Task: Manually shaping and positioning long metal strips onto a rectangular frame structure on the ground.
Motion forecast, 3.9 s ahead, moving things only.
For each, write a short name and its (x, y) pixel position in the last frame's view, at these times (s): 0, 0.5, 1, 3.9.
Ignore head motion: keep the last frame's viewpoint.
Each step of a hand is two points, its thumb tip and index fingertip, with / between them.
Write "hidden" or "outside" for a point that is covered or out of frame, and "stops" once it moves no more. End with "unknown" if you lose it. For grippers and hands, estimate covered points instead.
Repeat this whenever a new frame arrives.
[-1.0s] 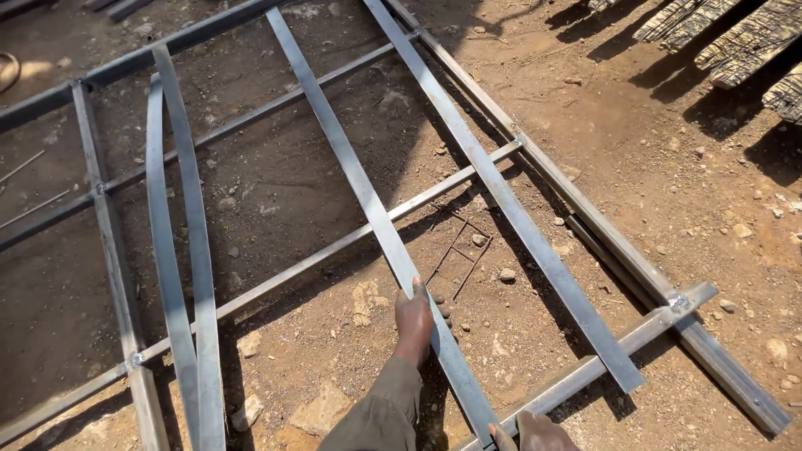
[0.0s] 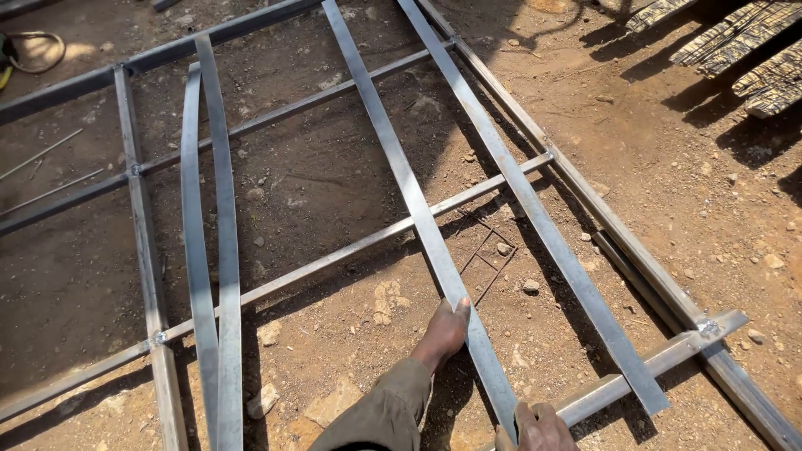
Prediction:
slightly curved flat metal strip: (227, 225) (227, 243) (243, 222) (513, 414)
left hand: (462, 297)/(462, 305) (246, 344)/(226, 323) (261, 327)/(257, 326) (292, 240)/(329, 257)
right hand: (498, 426)/(518, 407) (506, 448)/(522, 438) outside outside

